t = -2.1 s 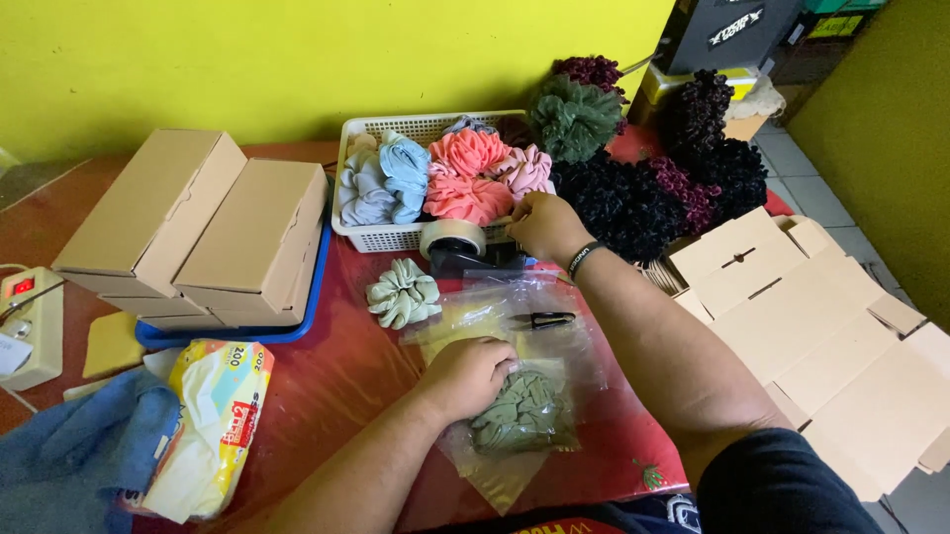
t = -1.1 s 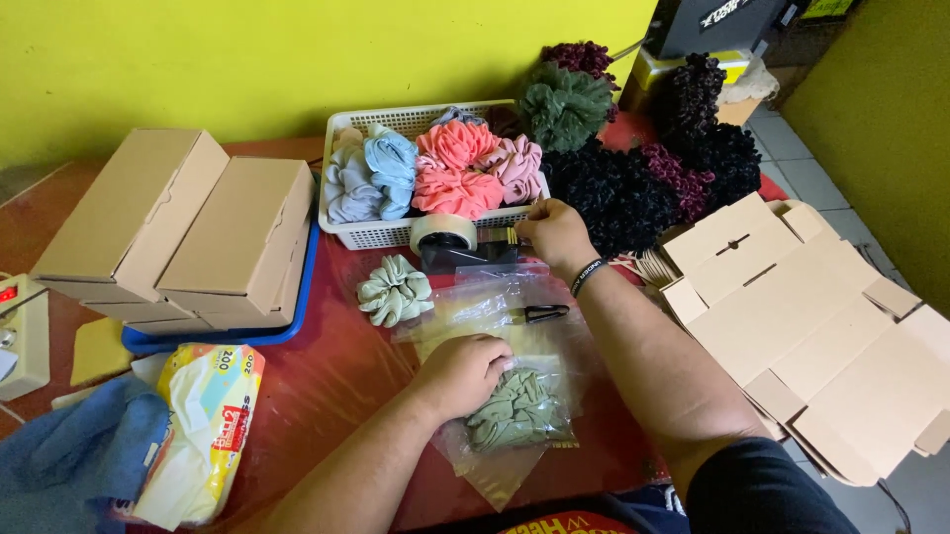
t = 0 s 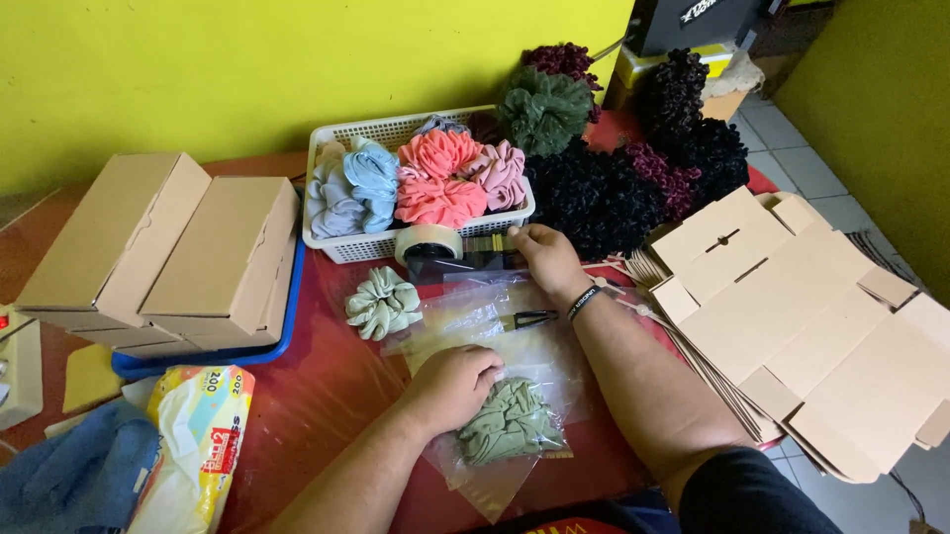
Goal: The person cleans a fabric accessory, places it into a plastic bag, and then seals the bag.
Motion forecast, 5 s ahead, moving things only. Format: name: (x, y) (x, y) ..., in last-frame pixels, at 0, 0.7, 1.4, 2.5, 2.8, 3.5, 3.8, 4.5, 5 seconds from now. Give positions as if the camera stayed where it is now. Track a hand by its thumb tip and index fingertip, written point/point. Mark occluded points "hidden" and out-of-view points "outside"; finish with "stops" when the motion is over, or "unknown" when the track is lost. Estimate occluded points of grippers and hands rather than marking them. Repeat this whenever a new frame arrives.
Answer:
clear plastic bag with green scrunchie: (508, 417) (508, 417) (508, 415) (504, 395) (503, 394) (506, 387) stops
strip of clear tape: (494, 227) (497, 240) (526, 228) (507, 284) (501, 303) (501, 312) (502, 311) (494, 349) (499, 347)
left hand: (496, 373)/(502, 370) (496, 373)/(502, 370) (496, 373)/(503, 371) (485, 354)/(490, 352) (485, 352)/(492, 349) (477, 353)/(484, 349) stops
right hand: (509, 232)/(507, 243) (506, 246)/(501, 251) (539, 233)/(528, 224) (494, 333)/(473, 269) (510, 342)/(488, 286) (512, 339)/(490, 294) (513, 341)/(493, 291) (501, 362)/(502, 363) (502, 357)/(504, 352)

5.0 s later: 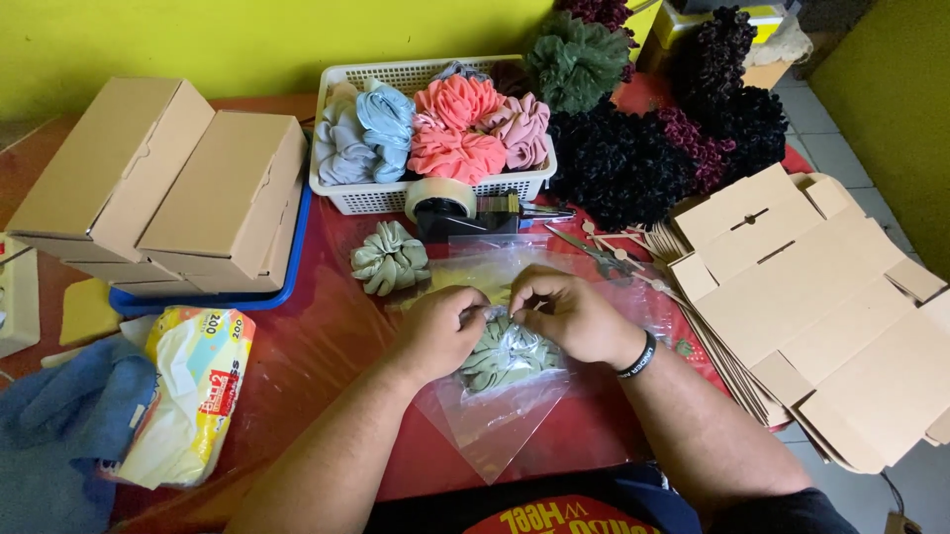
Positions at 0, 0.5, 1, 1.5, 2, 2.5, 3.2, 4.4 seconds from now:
right hand: (510, 320)/(512, 315) (517, 320)/(510, 292) (522, 308)/(512, 301) (519, 312)/(514, 311) (514, 316)/(514, 295) (511, 314)/(515, 302) (509, 317)/(513, 310) (512, 316)/(522, 290)

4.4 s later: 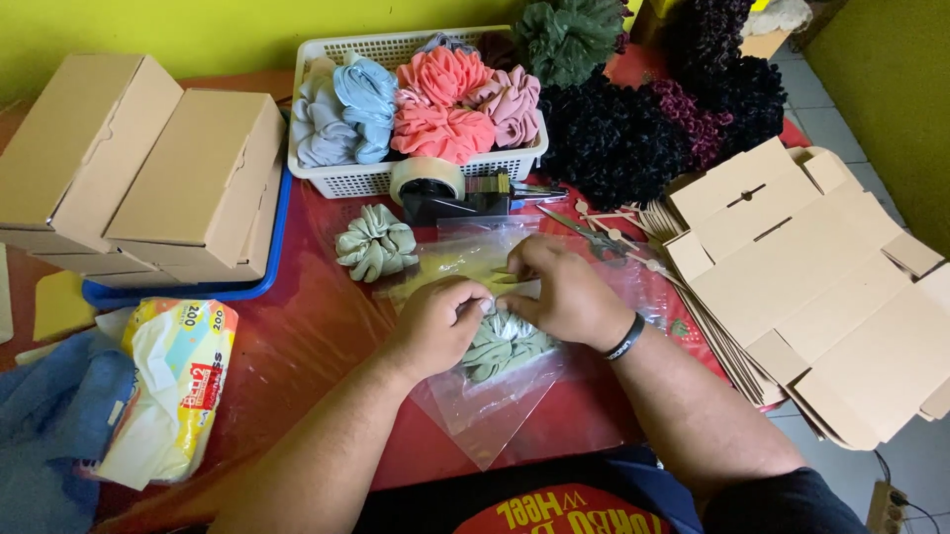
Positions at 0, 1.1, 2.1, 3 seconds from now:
clear plastic bag with green scrunchie: (508, 340) (508, 345) (500, 349) (479, 267)
left hand: (484, 303)/(493, 302) (485, 310)/(496, 306) (489, 316)/(489, 298) (458, 282)/(428, 242)
right hand: (504, 301)/(515, 274) (499, 318)/(495, 312) (508, 331)/(494, 299) (529, 254)/(519, 238)

